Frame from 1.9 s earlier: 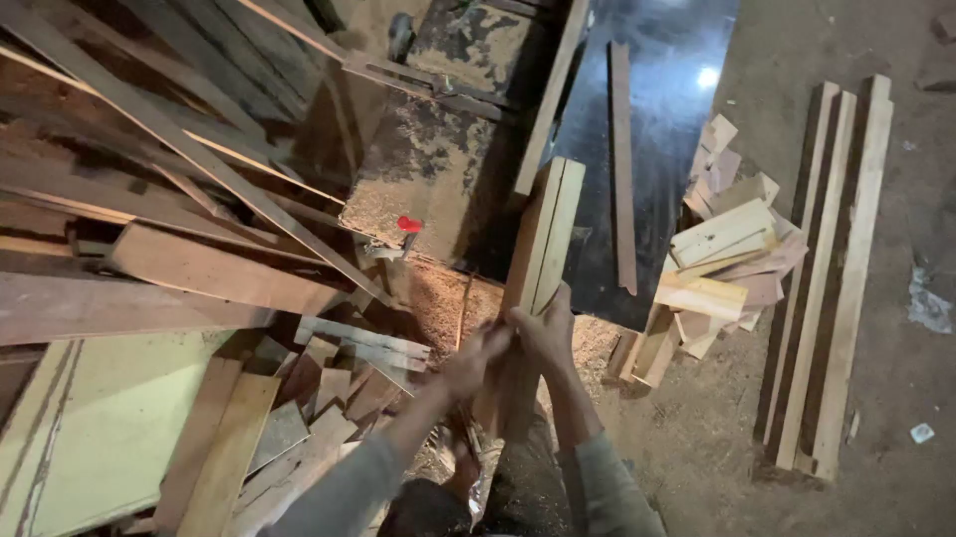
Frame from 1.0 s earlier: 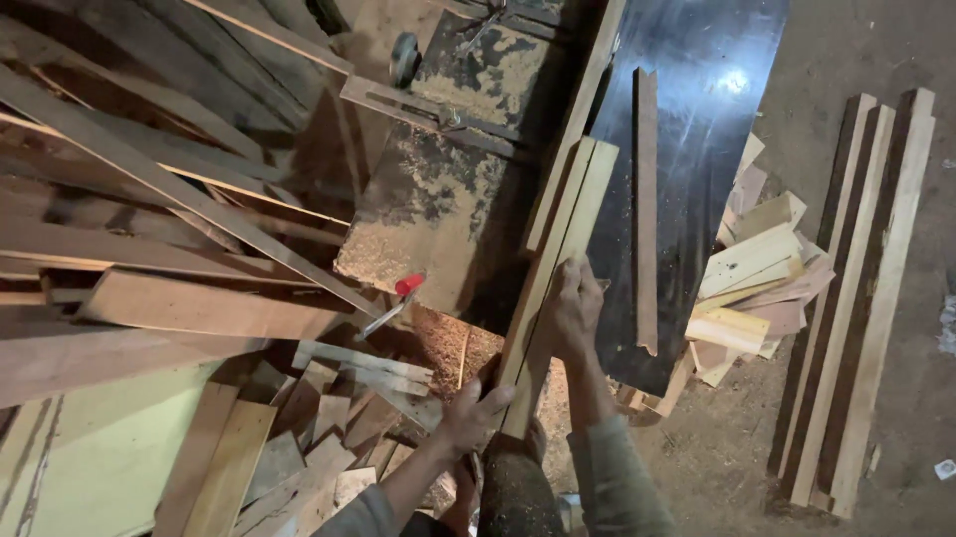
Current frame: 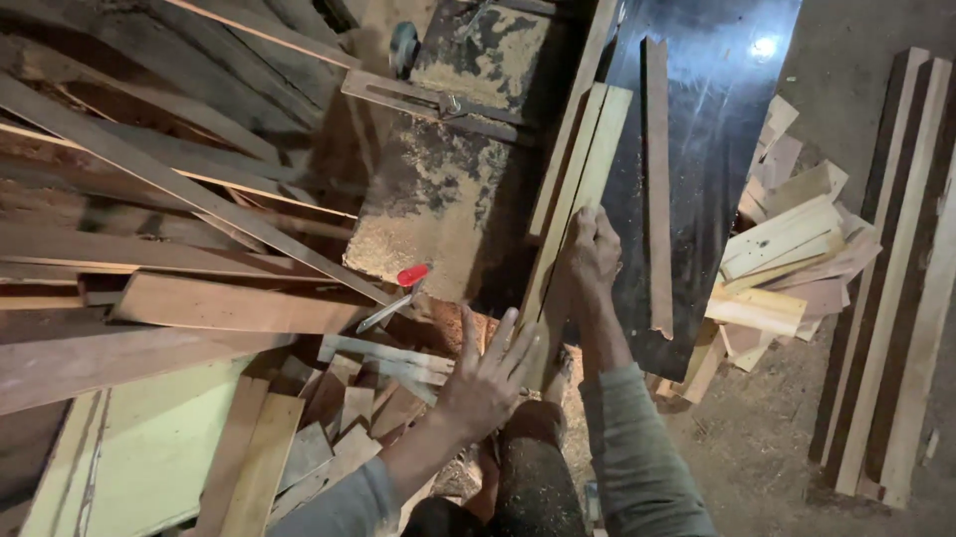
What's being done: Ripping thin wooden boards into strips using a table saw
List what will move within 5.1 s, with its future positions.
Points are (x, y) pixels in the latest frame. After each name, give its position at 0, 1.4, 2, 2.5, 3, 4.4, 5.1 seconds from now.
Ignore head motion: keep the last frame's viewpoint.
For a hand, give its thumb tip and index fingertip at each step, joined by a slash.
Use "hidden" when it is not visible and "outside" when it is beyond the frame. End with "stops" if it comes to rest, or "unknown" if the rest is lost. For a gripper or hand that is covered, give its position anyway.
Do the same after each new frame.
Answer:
pale wooden board with a reddish face: (575, 239) (586, 187) (590, 165) (593, 145) (603, 119) (605, 102) (610, 91)
left hand: (522, 371)/(541, 337) (531, 329)/(545, 289) (535, 308)/(552, 269) (541, 302)/(556, 255) (547, 281)/(561, 231) (557, 226)/(577, 190) (565, 201)/(588, 164)
right hand: (589, 214)/(574, 225) (604, 161)/(587, 175) (610, 140)/(595, 161) (588, 199)/(573, 214) (597, 175)/(590, 179) (604, 168)/(600, 163) (607, 139)/(601, 143)

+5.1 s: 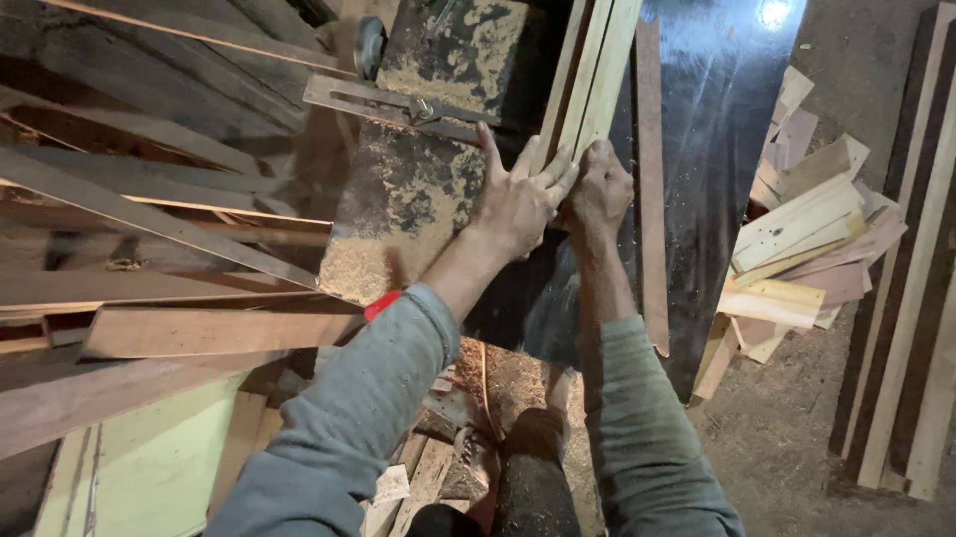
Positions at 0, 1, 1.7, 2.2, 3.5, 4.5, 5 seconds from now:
pale wooden board with a reddish face: (597, 87) (606, 58) (611, 39) (618, 19) outside outside (824, 41)
left hand: (552, 212)/(575, 170) (560, 179)/(586, 135) (567, 152)/(593, 110) (570, 132)/(596, 89) (579, 84)/(614, 21) outside (829, 139)/(790, 99)
right hand: (597, 140)/(591, 143) (607, 111)/(589, 121) (616, 82)/(599, 85) (618, 58)/(603, 68) outside/(620, 20) (814, 195)/(789, 191) (832, 124)/(802, 134)

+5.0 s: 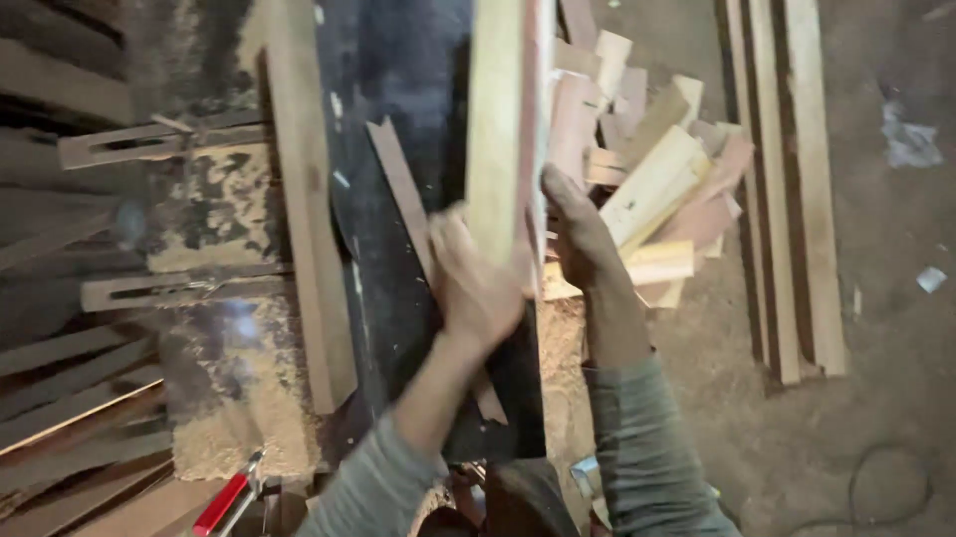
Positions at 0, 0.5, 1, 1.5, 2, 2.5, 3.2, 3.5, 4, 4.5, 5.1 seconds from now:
pale wooden board with a reddish face: (505, 127) (677, 244) (686, 375) (423, 446) (361, 433) (350, 406) (351, 366) (344, 366) (334, 358) (333, 337) (327, 333)
pale sawn wooden slat: hidden (654, 215) (621, 267) stops
left hand: (522, 236)/(475, 213) (653, 330)/(606, 283) (630, 536)/(606, 431) outside/(406, 523) outside/(384, 536) outside (386, 523)/(377, 490) (376, 535)/(360, 485) (352, 536)/(352, 495) (367, 524)/(351, 489) (376, 504)/(362, 492)
right hand: (555, 182)/(551, 180) (656, 269)/(656, 257) (680, 425)/(677, 420) (407, 476)/(422, 432) (344, 449)/(359, 433) (347, 408)/(361, 419) (343, 368)/(367, 354) (343, 352)/(366, 345) (338, 341)/(362, 339) (344, 320)/(367, 321) (322, 349)/(370, 310)

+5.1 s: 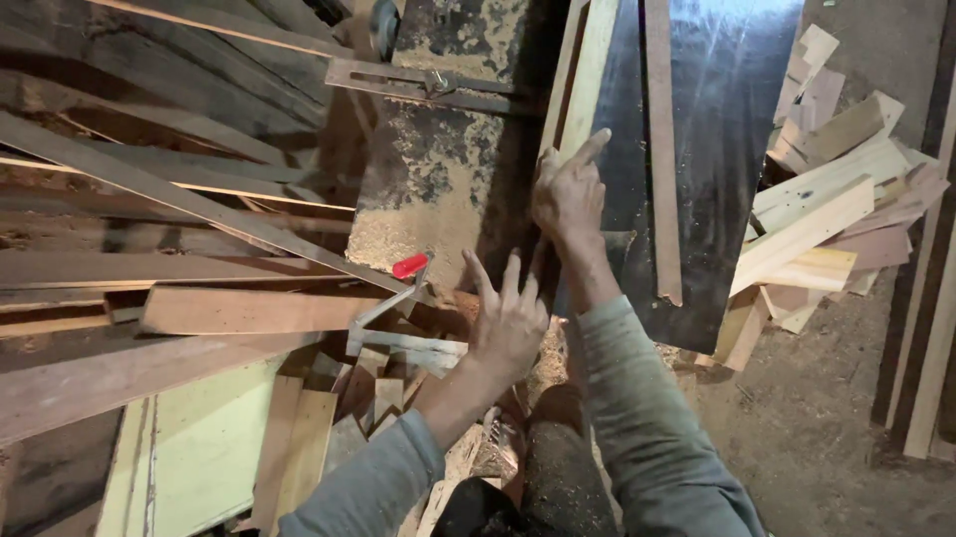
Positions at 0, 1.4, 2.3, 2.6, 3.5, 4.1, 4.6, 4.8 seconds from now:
pale wooden board with a reddish face: (572, 127) (581, 98) (585, 67) (583, 65) (586, 61) (583, 66) stops
notched wooden push stick: (663, 137) (663, 137) (663, 137) (663, 137) (663, 137) (654, 157) (641, 181) (641, 177)
left hand: (550, 318)/(535, 305) (534, 280)/(539, 272) (546, 249)/(550, 240) (546, 244)/(551, 235) (556, 211)/(571, 172) (553, 198)/(574, 136) (564, 158)/(581, 120) (562, 157)/(582, 112)
right hand: (551, 151)/(604, 132) (564, 105)/(618, 86) (569, 78)/(623, 59) (569, 71)/(624, 53) (600, 58)/(622, 41) (655, 176)/(650, 150) (639, 187)/(627, 167) (640, 180)/(630, 157)

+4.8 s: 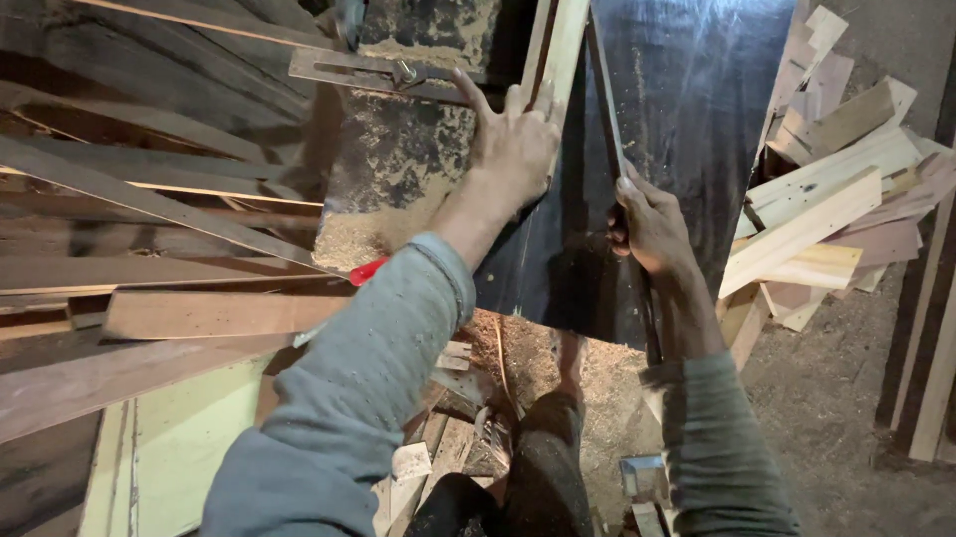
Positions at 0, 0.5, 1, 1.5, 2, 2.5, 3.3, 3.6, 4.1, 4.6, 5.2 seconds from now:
pale wooden board with a reddish face: (560, 60) (561, 53) (565, 50) (567, 32) (573, 24) (575, 22) (577, 8) (579, 1) outside outside outside
notched wooden push stick: (620, 176) (613, 228) (614, 210) (605, 203) (599, 186) (600, 170) (607, 142) (609, 171) (617, 156) (639, 79) (706, 60)
left hand: (538, 154)/(560, 104) (541, 153)/(565, 84) (551, 139)/(570, 64) (561, 134)/(574, 46) (558, 123)/(577, 31) (559, 93)/(579, 5) (560, 77)/outside (562, 65)/outside (557, 49)/outside outside outside
right hand: (622, 179)/(613, 153) (616, 232)/(599, 225) (615, 217)/(605, 192) (605, 213)/(596, 185) (599, 194)/(593, 167) (599, 173)/(595, 146) (603, 144)/(594, 120) (607, 187)/(597, 158) (611, 159)/(599, 134) (632, 80)/(613, 73) (680, 96)/(725, 62)

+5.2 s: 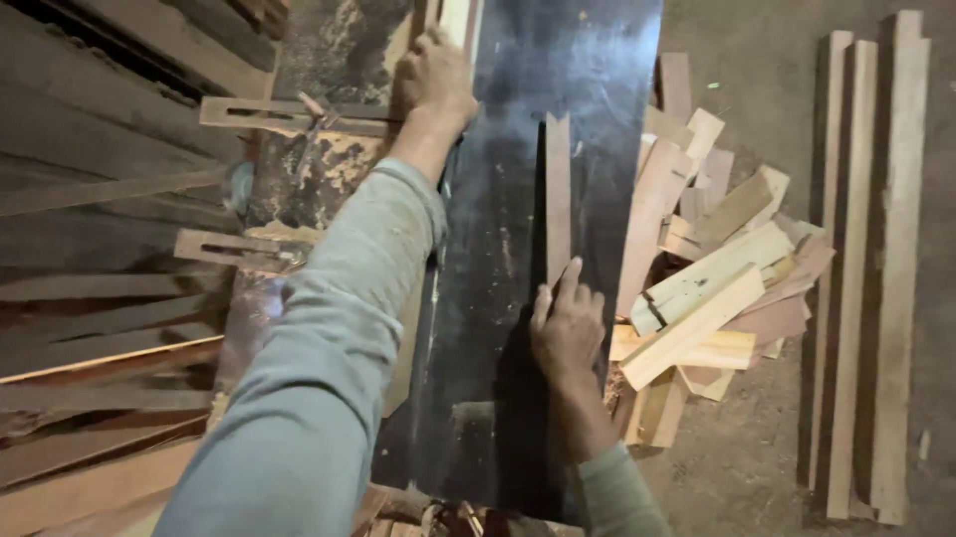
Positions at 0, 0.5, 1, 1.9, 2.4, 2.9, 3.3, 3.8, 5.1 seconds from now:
pale wooden board with a reddish face: (456, 27) (496, 151) (500, 490) (412, 455) (410, 407) (410, 385) (407, 383) (405, 369) (405, 322)
notched wooden push stick: (559, 261) (542, 321) stops
left hand: (476, 106)/(430, 29) (399, 76)/(346, 93) outside outside outside/(402, 521) outside/(406, 509) outside/(383, 497) outside/(386, 509) (378, 494)/(391, 471)
right hand: (543, 286)/(578, 256) (517, 275)/(621, 225) (479, 523)/(496, 494) (408, 428)/(419, 405) (417, 374)/(419, 379) (417, 356)/(416, 365) (419, 341)/(419, 350) (422, 324)/(420, 338) (410, 353)/(420, 339)

